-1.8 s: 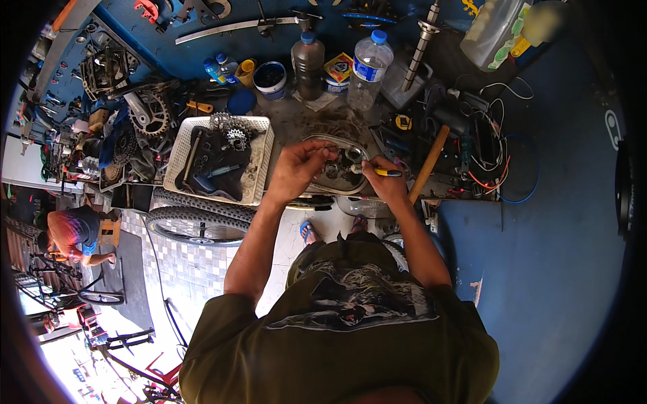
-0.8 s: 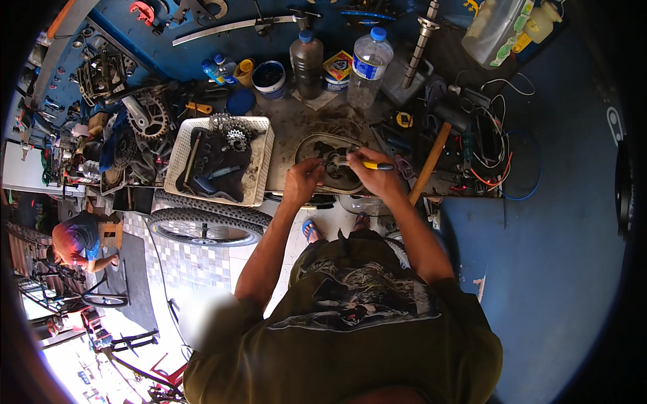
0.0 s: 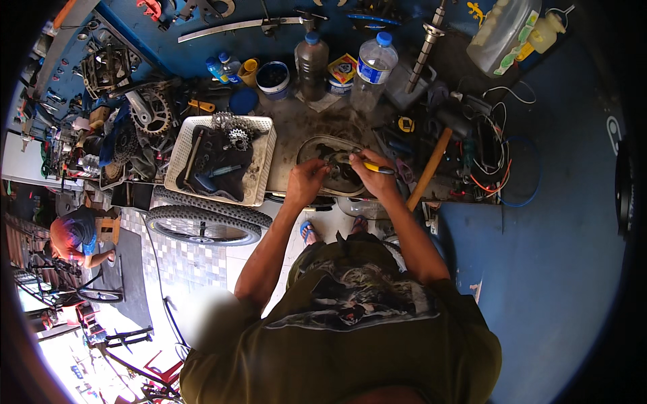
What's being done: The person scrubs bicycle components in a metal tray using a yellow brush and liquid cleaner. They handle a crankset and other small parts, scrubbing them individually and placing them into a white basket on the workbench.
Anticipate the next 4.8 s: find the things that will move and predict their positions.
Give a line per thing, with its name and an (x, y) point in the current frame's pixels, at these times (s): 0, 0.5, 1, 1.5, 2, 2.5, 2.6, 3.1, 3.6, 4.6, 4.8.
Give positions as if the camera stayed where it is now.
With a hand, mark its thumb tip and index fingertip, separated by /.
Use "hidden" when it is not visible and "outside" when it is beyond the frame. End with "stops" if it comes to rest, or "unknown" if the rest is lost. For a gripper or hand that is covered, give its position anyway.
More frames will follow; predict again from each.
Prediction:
yellow-handled brush: (368, 166) (370, 168) (349, 173) (356, 166) (362, 167) (357, 165) (354, 162) (358, 181) (365, 157) (358, 181) (360, 179)
right hand: (349, 158)/(355, 162) (354, 165)/(358, 164) (332, 165)/(336, 163) (336, 159)/(340, 160) (342, 158)/(346, 162) (339, 155)/(347, 159) (341, 155)/(349, 161) (345, 177)/(354, 172) (343, 148)/(354, 157) (344, 185)/(348, 172) (347, 178)/(359, 172)

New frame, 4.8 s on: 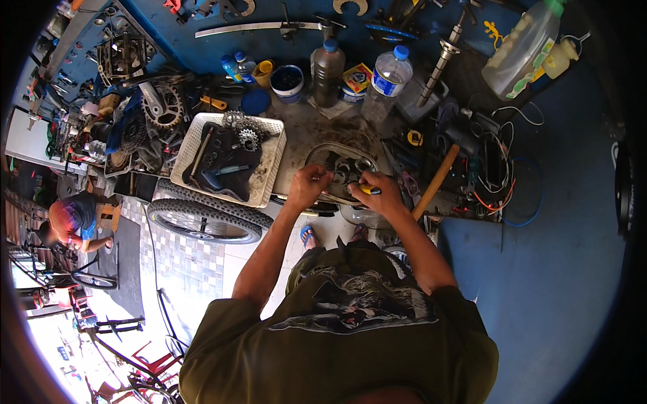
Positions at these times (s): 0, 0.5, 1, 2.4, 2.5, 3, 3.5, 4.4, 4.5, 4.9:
yellow-handled brush: (365, 189) (360, 174) (360, 178) (365, 172) (367, 172) (358, 184) (365, 171) (361, 169) (360, 173) (368, 166)
right hand: (353, 187)/(365, 182) (339, 168)/(342, 169) (338, 171)/(345, 173) (352, 167)/(360, 172) (353, 167)/(361, 171) (351, 192)/(351, 178) (343, 164)/(350, 171) stops

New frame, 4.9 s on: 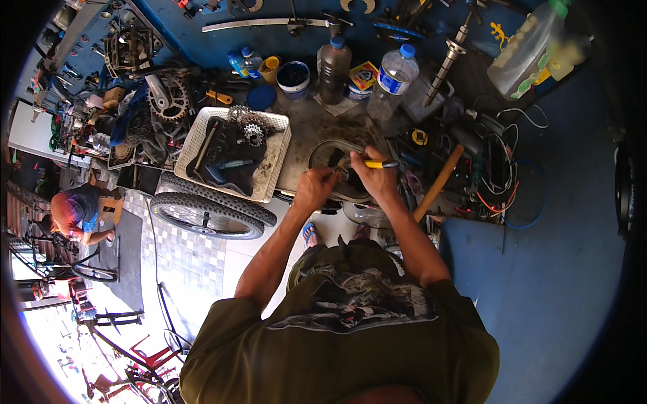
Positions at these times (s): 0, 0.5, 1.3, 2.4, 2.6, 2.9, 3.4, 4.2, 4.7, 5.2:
yellow-handled brush: (371, 164) (372, 162) (372, 165) (372, 184) (362, 179) (362, 179) (367, 180) (373, 184) (369, 168) (361, 181)
small metal bike part: (339, 173) (338, 172) (330, 168) (331, 166) (328, 172) (329, 170) (331, 169) (334, 162) (334, 160) (332, 169)
left hand: (335, 175)/(329, 177) (337, 174)/(331, 174) (327, 171)/(329, 173) (331, 174)/(331, 173) (329, 174)/(329, 175) (327, 172)/(327, 173) (331, 171)/(330, 171) (330, 169)/(336, 158) (327, 163)/(331, 150) (324, 160)/(324, 158)
right hand: (345, 157)/(357, 166) (353, 157)/(367, 161) (351, 162)/(352, 163) (361, 177)/(367, 174) (347, 174)/(349, 172) (349, 170)/(351, 166) (349, 170)/(350, 166) (362, 179)/(368, 180) (353, 157)/(355, 166) (347, 175)/(351, 171)

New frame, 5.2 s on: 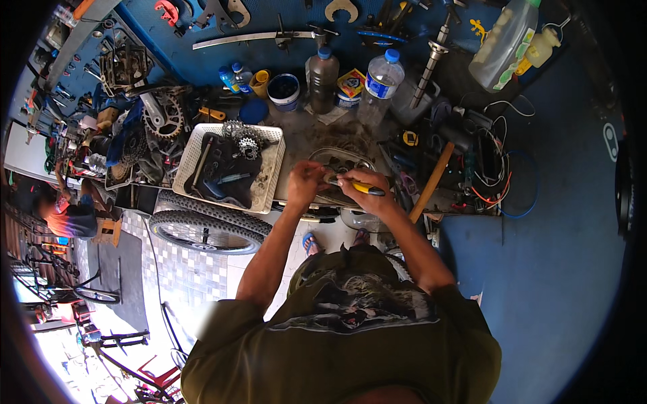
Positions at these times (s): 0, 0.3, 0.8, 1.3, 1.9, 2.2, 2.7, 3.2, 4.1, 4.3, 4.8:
yellow-handled brush: (358, 186) (357, 187) (368, 171) (371, 162) (364, 178) (364, 165) (369, 169) (396, 188) (399, 187) (396, 183) (403, 188)
left hand: (320, 168)/(320, 166) (323, 168)/(325, 168) (326, 171)/(330, 161) (326, 170)/(327, 160) (321, 169)/(327, 163) (325, 171)/(331, 167) (326, 167)/(328, 160) (352, 160)/(354, 148) (264, 152)/(264, 146) (332, 183)/(333, 165) (336, 188)/(336, 167)
right hand: (344, 181)/(348, 177) (345, 183)/(347, 180) (350, 171)/(353, 173) (352, 153)/(352, 163) (350, 175)/(353, 171) (349, 166)/(354, 164) (354, 162)/(357, 171) (384, 180)/(383, 186) (386, 180)/(388, 184) (383, 175)/(384, 179) (392, 179)/(392, 182)

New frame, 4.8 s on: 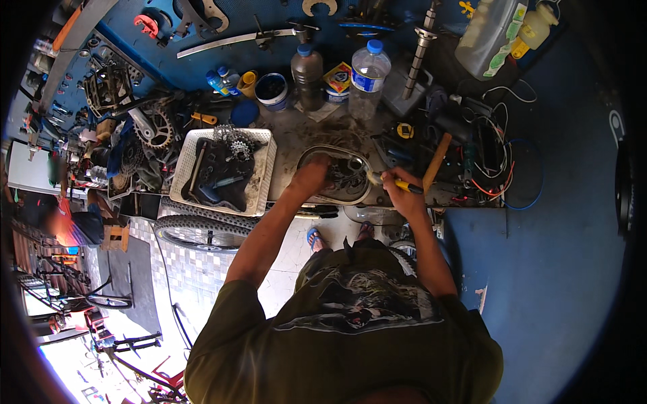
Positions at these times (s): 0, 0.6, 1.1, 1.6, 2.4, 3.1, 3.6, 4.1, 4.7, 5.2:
yellow-handled brush: (397, 183) (400, 180) (403, 185) (399, 185) (396, 187) (373, 186) (380, 186) (380, 186) (379, 188) (374, 185)
dark cylindrical bike part with silver ring: (355, 164) (359, 162) (357, 161) (354, 167) (338, 169) (324, 173) (336, 172) (337, 178) (330, 167) (325, 173)
left hand: (331, 185)/(330, 164) (359, 172)/(356, 153) (356, 182)/(358, 159) (349, 181)/(356, 163) (340, 172)/(332, 163) (331, 188)/(327, 176) (337, 180)/(330, 169) (337, 196)/(334, 187) (330, 176)/(326, 167) (329, 176)/(324, 165)
right hand: (385, 175)/(385, 177) (386, 171)/(388, 176) (390, 176)/(390, 177) (386, 176)/(388, 178) (382, 179)/(384, 180) (359, 185)/(364, 180) (369, 184)/(372, 181) (368, 184)/(372, 181) (366, 187)/(371, 182) (362, 185)/(367, 180)

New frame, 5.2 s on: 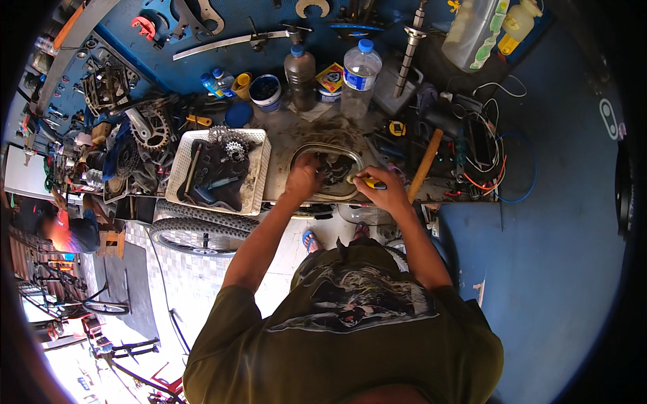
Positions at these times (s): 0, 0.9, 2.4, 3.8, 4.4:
yellow-handled brush: (368, 182) (382, 175) (378, 175) (373, 179) (366, 179)
dark cylindrical bike part with silver ring: (319, 172) (331, 185) (309, 154) (311, 158) (315, 165)
left hand: (324, 175)/(318, 164) (332, 192)/(333, 181) (316, 162)/(310, 154) (307, 149)/(309, 153) (320, 173)/(312, 161)
right hand: (356, 182)/(361, 177) (370, 172)/(373, 168) (365, 174)/(369, 169) (361, 179)/(365, 175) (353, 181)/(360, 175)

